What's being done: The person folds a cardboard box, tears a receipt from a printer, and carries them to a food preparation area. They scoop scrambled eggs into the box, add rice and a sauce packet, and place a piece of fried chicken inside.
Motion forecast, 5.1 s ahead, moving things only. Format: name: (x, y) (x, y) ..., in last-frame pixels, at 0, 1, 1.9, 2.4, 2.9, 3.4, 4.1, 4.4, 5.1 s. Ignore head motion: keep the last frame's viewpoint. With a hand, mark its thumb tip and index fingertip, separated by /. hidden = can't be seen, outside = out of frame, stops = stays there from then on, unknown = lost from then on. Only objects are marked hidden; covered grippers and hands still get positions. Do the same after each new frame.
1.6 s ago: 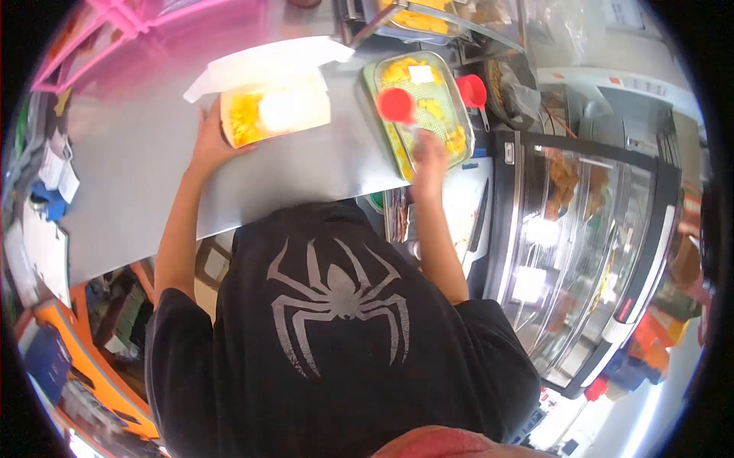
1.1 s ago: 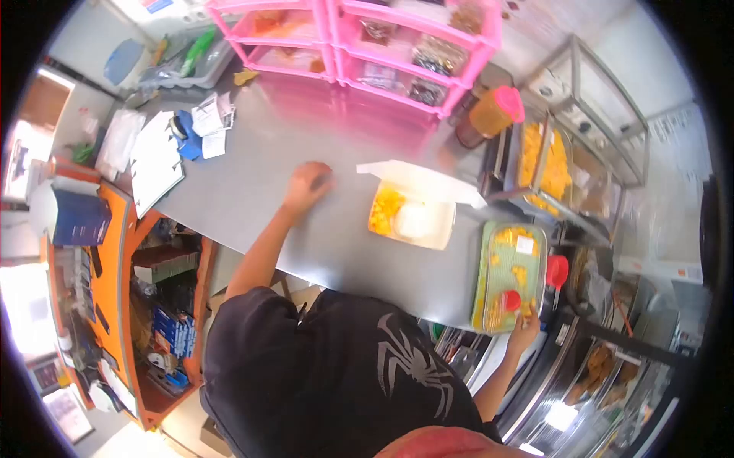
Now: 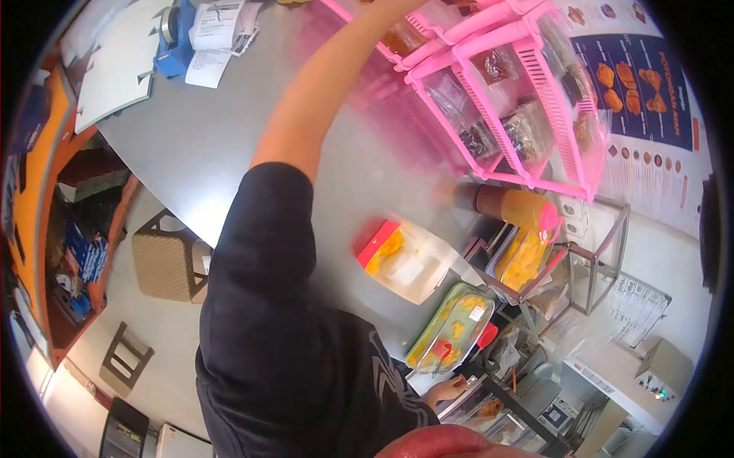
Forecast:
brown sauce packet: hidden (437, 268) (422, 250) stops
small clear packet with green contents: hidden hidden hidden hidden hidden (604, 347) (453, 386) (415, 351) (436, 297)
left hand: outside (448, 289)/(453, 281) (424, 290)/(429, 274) (319, 308)/(309, 293) (347, 323)/(342, 311) (446, 340)/(446, 326) (464, 376)/(467, 370) (418, 319)/(418, 315) (438, 294)/(440, 283)
right hand: (464, 377)/(461, 376) (451, 302)/(454, 298) (585, 368)/(588, 366) (583, 306)/(580, 302) (577, 293)/(580, 292) (609, 352)/(608, 347) (459, 393)/(459, 389) (408, 389)/(413, 383) (379, 388)/(381, 380)

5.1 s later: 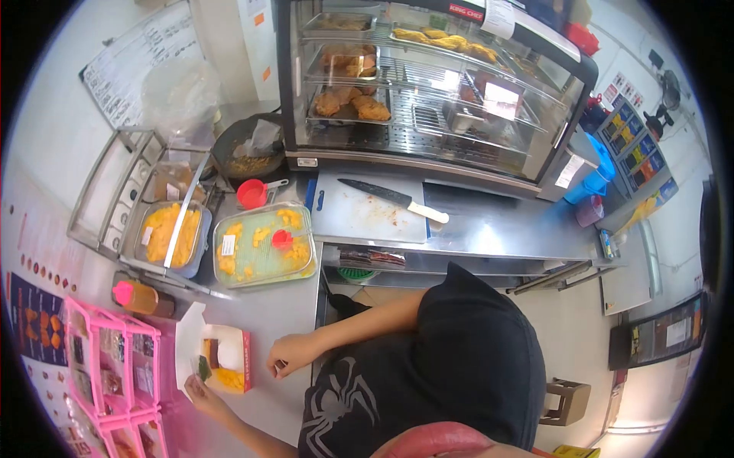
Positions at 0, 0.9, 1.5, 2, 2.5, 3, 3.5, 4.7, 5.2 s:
small clear packet with green contents: (204, 368) (228, 218) hidden hidden hidden hidden hidden hidden hidden
translucent tub lined with a plastic bag: (181, 100) (181, 100) (181, 100) (181, 82) (221, 43) (229, 81) (219, 73) stops
pale yellow cracker packet: hidden hidden hidden hidden hidden hidden hidden (167, 173) (197, 354)
left hand: (197, 379)/(194, 377) (244, 325)/(228, 317) (255, 288)/(247, 285) (245, 278)/(239, 276) (244, 292)/(239, 291) (247, 306)/(242, 306) (245, 316)/(255, 321) (189, 209)/(166, 207) (207, 354)/(203, 351)
right hand: (282, 379)/(278, 377) (236, 211)/(238, 216) (212, 90)/(223, 87) (204, 88)/(200, 91) (232, 58)/(236, 63) (237, 82)/(247, 93) (178, 95)/(180, 93) (168, 166)/(166, 163) (227, 314)/(213, 306)

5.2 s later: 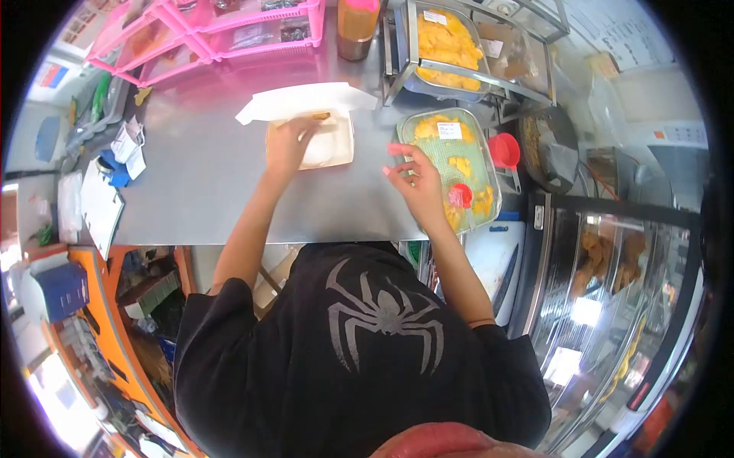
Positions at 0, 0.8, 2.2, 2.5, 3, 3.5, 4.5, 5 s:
sliding glass door of the food warmer: hidden (562, 411) (584, 356) (588, 320) (596, 308) (602, 305) stops
left hand: (315, 130)/(317, 123) (312, 126)/(311, 117) (525, 241)/(534, 229) (526, 196)/(528, 191) (582, 173)/(579, 164) (555, 142)/(550, 140) (542, 268)/(570, 278) (513, 355)/(529, 366)
right hand: (386, 173)/(392, 150) (533, 402)/(536, 410) (557, 408)/(554, 405) (573, 382)/(570, 379) (568, 381)/(570, 379) (544, 374)/(545, 374) (558, 294)/(568, 281) (540, 352)/(541, 324)

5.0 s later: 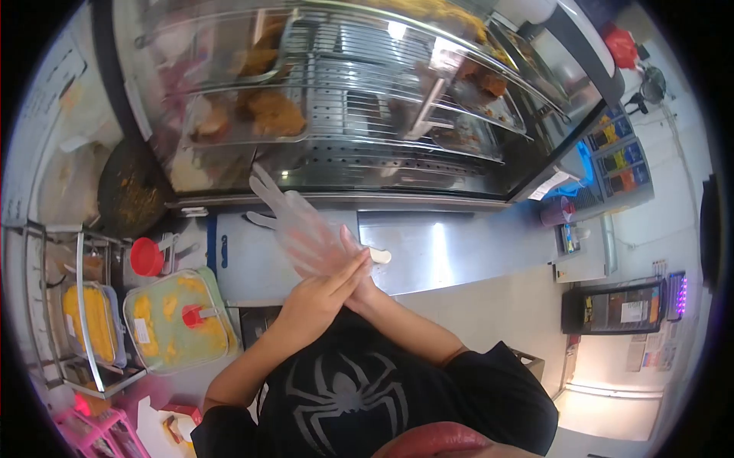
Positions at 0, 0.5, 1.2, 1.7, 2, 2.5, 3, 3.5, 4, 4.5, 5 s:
piece of fried chicken: hidden hidden hidden hidden hidden hidden (491, 89) (494, 95) (497, 90) (525, 114) (468, 225)
left hand: (341, 298)/(365, 265) (467, 289)/(492, 271) (483, 303)/(502, 288) (355, 313)/(353, 301) (369, 321)/(369, 312) (351, 322)/(351, 312) (352, 312)/(350, 302) (352, 309)/(350, 298) (348, 305)/(346, 295) (348, 319)/(346, 308) (322, 371)/(320, 360)
right hand: (350, 226)/(309, 222) (486, 234)/(448, 212) (493, 208)/(480, 205) (492, 162)/(495, 152) (474, 163)/(478, 150) (475, 154)/(481, 142) (496, 89)/(486, 73) (488, 87)/(491, 84) (494, 81)/(497, 78) (536, 109)/(528, 104) (501, 225)/(470, 194)

